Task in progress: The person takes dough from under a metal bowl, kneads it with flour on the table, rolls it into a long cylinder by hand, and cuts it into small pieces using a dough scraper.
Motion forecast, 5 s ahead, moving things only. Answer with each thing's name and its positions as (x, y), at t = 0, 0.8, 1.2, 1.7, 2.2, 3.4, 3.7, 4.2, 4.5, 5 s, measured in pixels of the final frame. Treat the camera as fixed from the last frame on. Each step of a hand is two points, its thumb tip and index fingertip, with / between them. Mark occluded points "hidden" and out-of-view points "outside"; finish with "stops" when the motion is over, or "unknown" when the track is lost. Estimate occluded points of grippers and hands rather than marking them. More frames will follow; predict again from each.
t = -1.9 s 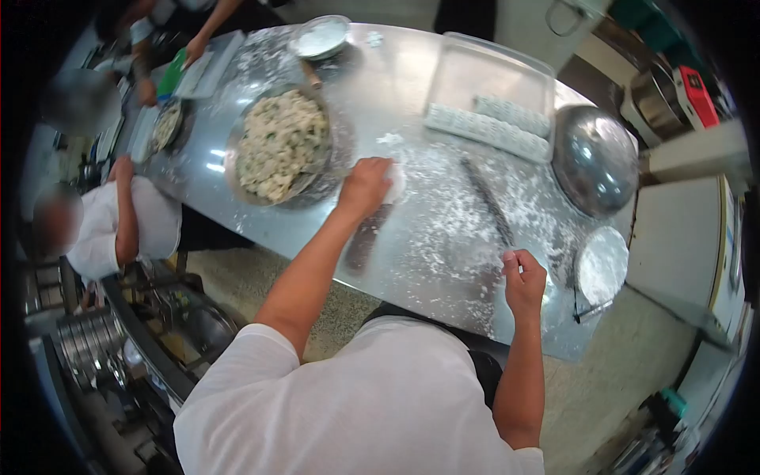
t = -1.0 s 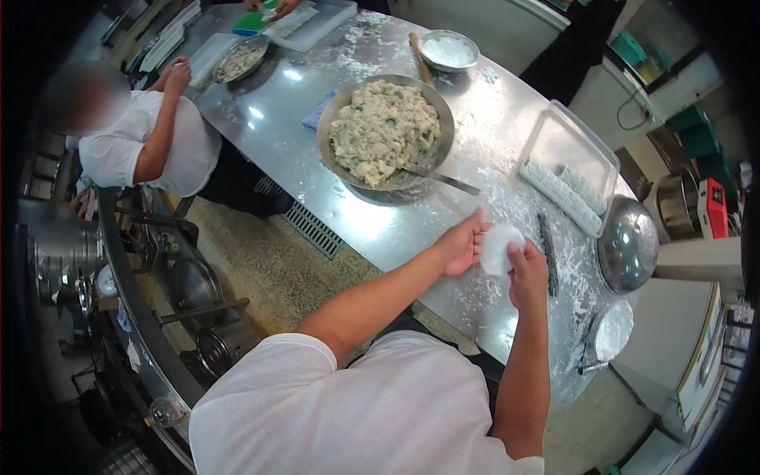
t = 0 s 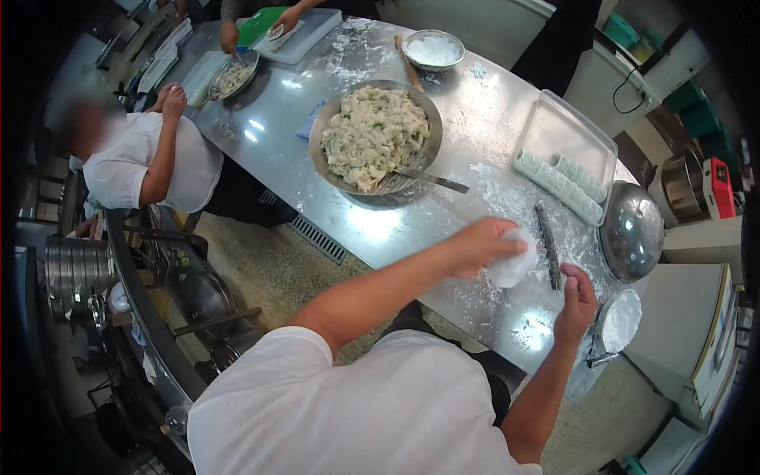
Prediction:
round white dumpling wrapper: (512, 259) (298, 94) stops
metal dough scraper: (600, 355) (600, 355) (600, 359) (619, 343) (636, 291) (659, 237) (647, 218) (632, 220) (625, 218) (631, 237)
large upturned metal bowl: (632, 230) (632, 230) (632, 230) (632, 230) (630, 235) (672, 201) (671, 197) (668, 198) (667, 197) (667, 205)
left hand: (523, 239)/(528, 235) (459, 204)/(460, 198) (523, 249)/(518, 244) (616, 293)/(617, 286) (612, 276)/(614, 268) (669, 220)/(673, 215) (663, 207)/(667, 205) (661, 207)/(664, 207) (659, 210)/(663, 210) (655, 215)/(660, 215)
right hand: (568, 275)/(566, 264) (558, 324)/(562, 322) (605, 357)/(619, 359) (625, 349)/(634, 344) (647, 288)/(645, 291) (662, 254)/(671, 247) (650, 229)/(658, 220) (640, 224)/(641, 211) (635, 226)/(635, 216) (633, 250)/(639, 243)

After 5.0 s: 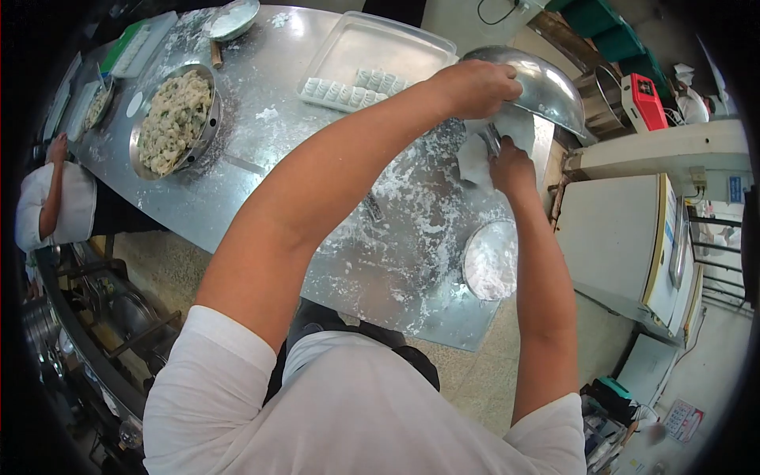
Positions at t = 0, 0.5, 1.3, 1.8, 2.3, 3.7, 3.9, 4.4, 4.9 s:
metal dough scraper: (490, 140) (504, 173) (515, 208) (515, 208) (515, 208) (515, 208) (515, 208) (515, 208) hidden
large upturned metal bowl: (533, 89) (528, 100) (527, 107) (517, 108) (512, 115) (494, 141) stops
dark floury rolling pin: (373, 207) (373, 207) (373, 207) (373, 207) (373, 207) (373, 207) (373, 207) (352, 180) (293, 171)
hand-sized piece of white dough: (474, 163) (460, 195) (460, 195) (419, 193) (383, 197) (522, 268) (521, 271) (535, 275) (506, 266)
left hand: (495, 94)/(504, 93) (498, 111)/(505, 111) (499, 120)/(502, 120) (483, 119)/(491, 120) (482, 132)/(485, 133) (463, 181)/(464, 179) (457, 184)/(458, 183) (350, 199)/(369, 191) (294, 174)/(305, 171)
right hand: (493, 154)/(503, 144) (501, 183)/(513, 176) (477, 158)/(471, 173) (410, 162)/(430, 150) (370, 187)/(392, 166) (479, 252)/(505, 234) (478, 252)/(504, 236) (520, 248)/(532, 232) (515, 262)/(547, 246)

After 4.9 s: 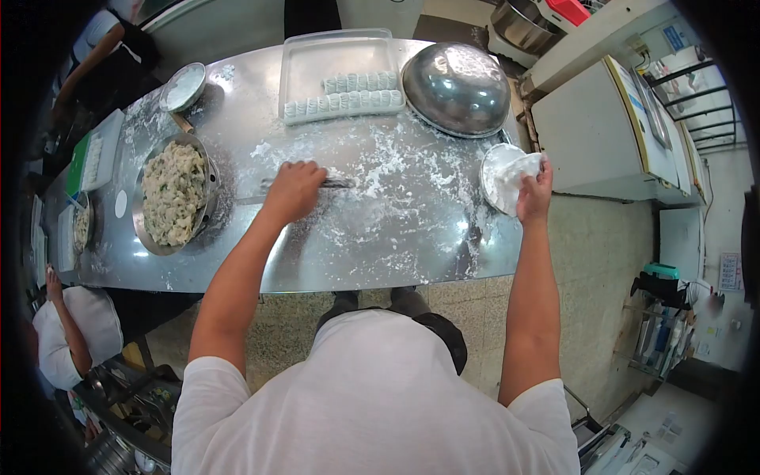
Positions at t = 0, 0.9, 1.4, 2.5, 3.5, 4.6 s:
dark floury rolling pin: (309, 183) (249, 198) stops
hand-sized piece of white dough: (520, 171) (513, 185) (526, 171) (506, 160) (381, 186) (359, 210)
left hand: (312, 184)/(320, 177) (261, 198)/(255, 179) (451, 161)/(448, 155) (508, 146)/(508, 143) (374, 215)/(384, 189) (353, 219)/(344, 194)
right hand: (524, 173)/(541, 150) (507, 199)/(530, 162) (542, 182)/(543, 151) (518, 161)/(517, 147) (406, 165)/(397, 161) (350, 198)/(356, 188)

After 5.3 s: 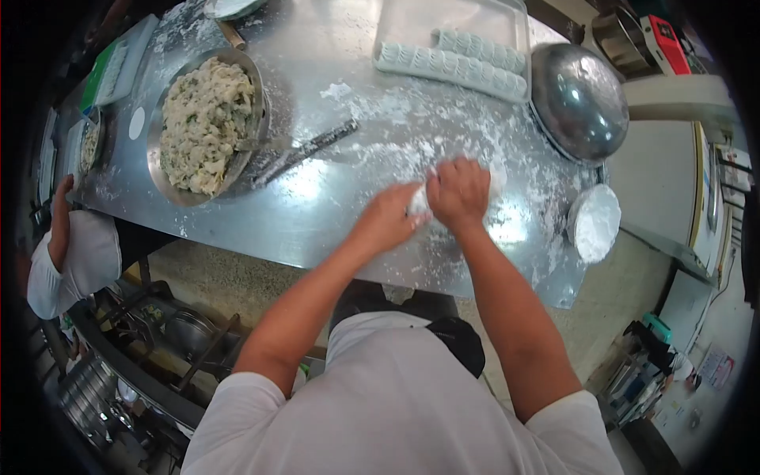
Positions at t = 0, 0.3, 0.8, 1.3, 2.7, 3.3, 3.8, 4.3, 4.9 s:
hand-sized piece of white dough: (437, 196) (454, 190) (442, 212) (435, 204) (442, 208) (445, 178) (448, 187) (449, 180) (476, 192)
left hand: (426, 214)/(420, 182) (430, 194)/(417, 162) (439, 235)/(446, 207) (430, 224)/(430, 189) (432, 230)/(432, 186) (432, 180)/(424, 150) (413, 198)/(407, 153) (424, 205)/(411, 168) (455, 204)/(458, 176)
right hand: (432, 171)/(439, 173) (485, 144)/(480, 140) (441, 208)/(442, 196) (433, 187)/(439, 181) (439, 190)/(445, 182) (470, 152)/(485, 132) (423, 157)/(432, 146) (419, 141)/(430, 136) (574, 202)/(584, 196)

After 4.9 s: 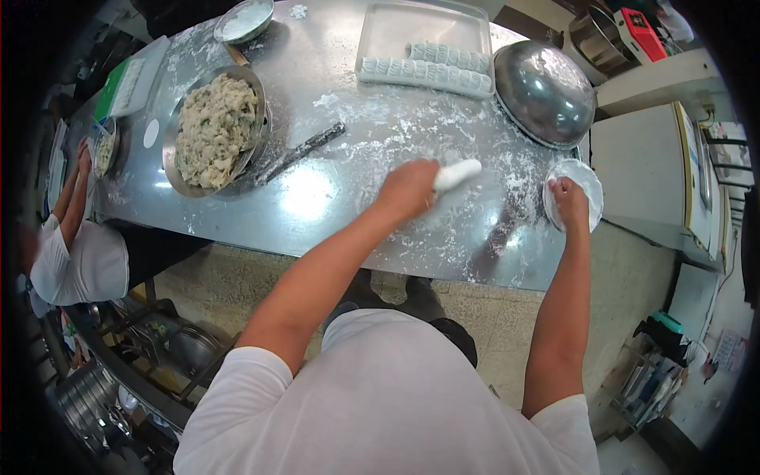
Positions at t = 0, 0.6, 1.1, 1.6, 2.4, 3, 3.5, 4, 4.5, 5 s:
hand-sized piece of white dough: (451, 176) (432, 162) (418, 179) (429, 173) (419, 191) (423, 161) (418, 168) (425, 167) (423, 164) (417, 204)
left hand: (433, 188)/(434, 163) (428, 171)/(426, 155) (406, 191)/(402, 161) (407, 194)/(396, 166) (399, 197)/(396, 162) (399, 182)/(381, 160) (415, 170)/(408, 144) (404, 178)/(393, 146) (396, 169)/(382, 146) (421, 214)/(419, 180)
right hand: (551, 182)/(562, 177) (475, 157)/(467, 151) (412, 148)/(416, 134) (409, 156)/(412, 146) (401, 165)/(407, 158) (390, 134)/(398, 124) (430, 146)/(421, 137) (404, 141)/(409, 136) (396, 128)/(402, 121) (413, 178)/(419, 176)

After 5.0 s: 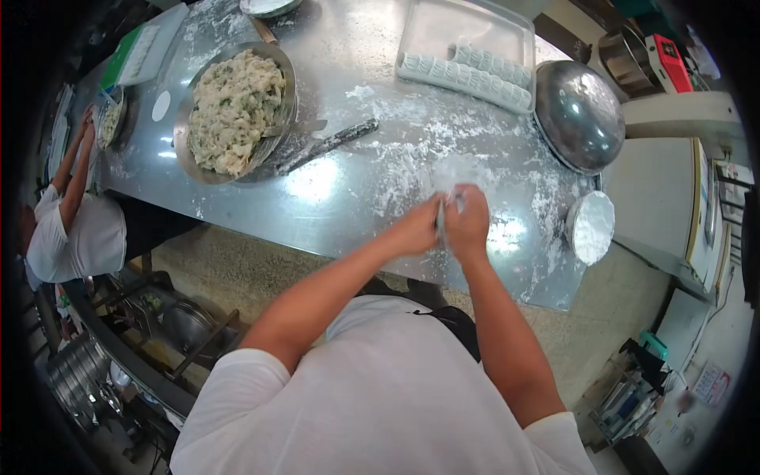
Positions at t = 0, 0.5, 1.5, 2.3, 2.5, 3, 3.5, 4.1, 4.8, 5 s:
hand-sized piece of white dough: (444, 214) (441, 206) (442, 212) (455, 175) (473, 179) (441, 168) (450, 209) (454, 184) (441, 211) (454, 176)
left hand: (446, 224)/(448, 190) (433, 216)/(433, 181) (434, 217)/(434, 177) (437, 175)/(425, 142) (461, 184)/(460, 157) (444, 168)/(442, 157) (432, 223)/(432, 194) (432, 193)/(424, 162) (445, 222)/(447, 187) (424, 183)/(422, 145)
right hand: (445, 189)/(450, 186) (440, 191)/(447, 187) (440, 184)/(447, 178) (445, 136)/(455, 129) (590, 217)/(602, 209) (524, 202)/(515, 191) (439, 186)/(446, 180) (430, 149)/(436, 146) (436, 199)/(445, 190) (434, 142)/(441, 137)

